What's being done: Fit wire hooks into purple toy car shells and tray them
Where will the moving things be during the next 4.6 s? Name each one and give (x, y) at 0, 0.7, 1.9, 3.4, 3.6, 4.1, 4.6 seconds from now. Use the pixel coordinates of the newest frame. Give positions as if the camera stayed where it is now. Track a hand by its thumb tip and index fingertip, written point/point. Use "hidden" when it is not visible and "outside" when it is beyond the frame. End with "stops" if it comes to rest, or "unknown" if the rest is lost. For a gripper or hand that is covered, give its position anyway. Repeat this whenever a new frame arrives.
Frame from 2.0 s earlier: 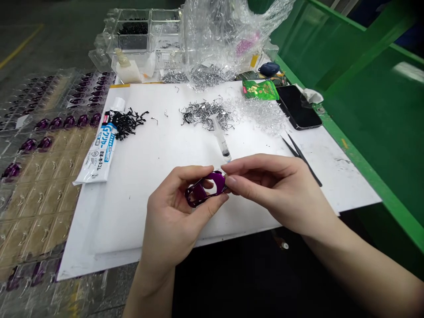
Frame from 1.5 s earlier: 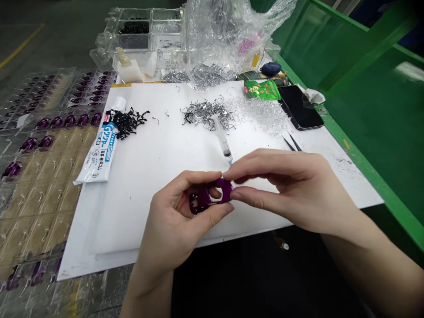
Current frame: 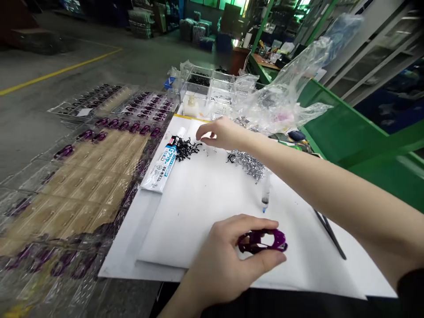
purple toy car shell: (262, 241) (253, 227) (261, 229) (267, 234) (265, 238) (265, 236) (266, 241)
small black hook: hidden (291, 179) (279, 222) (284, 229) hidden hidden hidden
left hand: (288, 261)/(282, 230) (275, 233)/(272, 216) (273, 239)/(277, 217) (276, 244)/(273, 230) (274, 249)/(266, 237) (262, 234)/(256, 236) (263, 238)/(256, 237)
right hand: (206, 141)/(197, 143) (294, 178)/(296, 174) (275, 239)/(283, 223) (283, 254)/(294, 211) (280, 257)/(290, 220) (283, 257)/(289, 202) (280, 259)/(287, 221)

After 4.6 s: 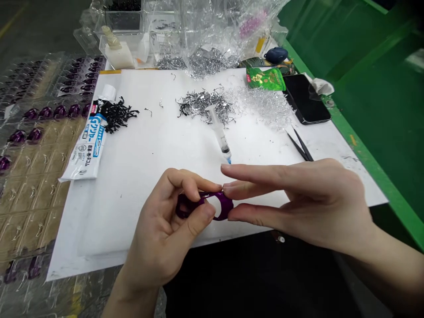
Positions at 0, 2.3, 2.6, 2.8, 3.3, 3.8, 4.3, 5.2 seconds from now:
purple toy car shell: hidden outside (93, 220) (224, 208) (225, 205) (226, 207) (224, 208) (221, 208)
glue syringe with blue tip: (220, 133) (220, 133) (250, 115) (370, 104) (324, 183) (325, 193) (332, 182) (318, 176)
left hand: (211, 200)/(197, 203) (20, 75)/(14, 77) (133, 195)/(120, 182) (234, 206)/(249, 200) (232, 197)/(243, 216) (233, 199)/(252, 214) (231, 198)/(248, 211) (234, 205)/(248, 191)
right hand: (226, 221)/(215, 175) (227, 141)/(230, 129) (232, 104)/(229, 113) unknown

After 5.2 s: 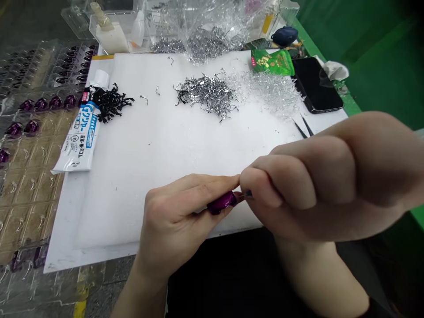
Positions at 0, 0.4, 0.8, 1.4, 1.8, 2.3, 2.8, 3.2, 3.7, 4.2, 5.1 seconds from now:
purple toy car shell: (222, 202) (159, 180) (150, 186) (188, 172) (203, 189) (198, 187) (187, 185) (188, 188) (191, 190) (193, 193) (200, 194)
glue syringe with blue tip: hidden (231, 122) (217, 124) (208, 121) stops
small silver hook: hidden hidden hidden hidden (237, 179) (240, 157) (208, 167) hidden hidden hidden hidden
left hand: (235, 199)/(252, 184) (188, 167)/(193, 169) (142, 166)/(183, 167) (198, 179)/(199, 147) (214, 194)/(215, 172) (224, 200)/(210, 166) (216, 193)/(200, 163) (217, 199)/(204, 166) (218, 202)/(207, 166) (220, 199)/(221, 174) (217, 200)/(216, 173)

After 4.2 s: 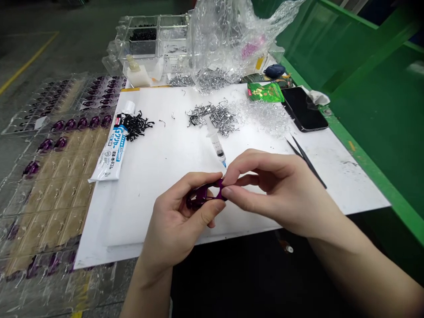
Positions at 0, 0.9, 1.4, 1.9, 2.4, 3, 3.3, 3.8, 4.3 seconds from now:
purple toy car shell: (206, 193) (211, 196) (213, 196) (214, 191) (207, 185) (207, 187) (206, 186) (206, 189) (210, 197)
small clear plastic piece: hidden hidden hidden (260, 158) (229, 174) (227, 176) (229, 173) hidden hidden
left hand: (226, 200)/(227, 179) (224, 202)/(223, 180) (227, 200)/(228, 182) (229, 202)/(225, 178) (226, 194)/(215, 171) (225, 194)/(214, 174) (223, 192)/(212, 172) (226, 198)/(217, 177) (230, 212)/(221, 182)
right hand: (220, 199)/(222, 188) (257, 120)/(248, 121) (246, 122)/(245, 128) (250, 173)/(260, 160) (226, 185)/(236, 173) (225, 182)/(226, 169) (227, 181)/(231, 166) (223, 183)/(218, 174) (227, 211)/(218, 192)

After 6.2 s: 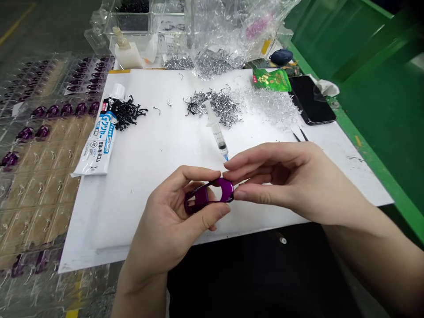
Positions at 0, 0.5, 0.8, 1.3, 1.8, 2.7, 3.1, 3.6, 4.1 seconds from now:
purple toy car shell: (209, 195) (207, 201) (209, 191) (216, 200) (213, 201) (214, 198) (202, 187) (201, 188) (205, 191)
small black hook: hidden hidden hidden hidden (158, 113) (235, 192) (233, 177) (223, 179) hidden
left hand: (235, 212)/(223, 180) (231, 207)/(219, 189) (234, 200)/(222, 173) (239, 218)/(233, 182) (239, 217)/(234, 183) (223, 205)/(225, 183) (225, 200)/(214, 175) (226, 199)/(217, 178) (222, 196)/(221, 168)
right hand: (233, 208)/(228, 172) (228, 221)/(216, 183) (218, 83)/(204, 86) (151, 111)/(136, 116) (164, 119)/(148, 108) (248, 189)/(239, 200) (231, 204)/(240, 172) (225, 189)/(221, 179) (227, 194)/(222, 179)

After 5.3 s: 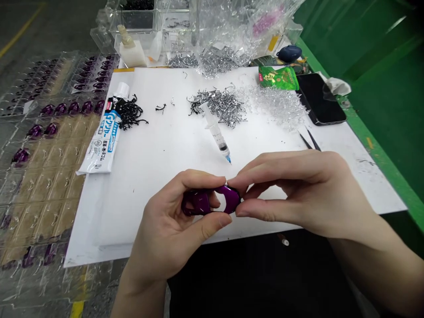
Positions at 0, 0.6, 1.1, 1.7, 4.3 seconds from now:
left hand: (232, 214)/(228, 184) (228, 208)/(229, 183) (225, 207)/(224, 187) (225, 208)/(222, 201) (148, 197)/(147, 178)
right hand: (235, 220)/(226, 185) (232, 216)/(229, 169) (234, 210)/(230, 180) (231, 219)/(220, 171) (204, 139)/(209, 129)

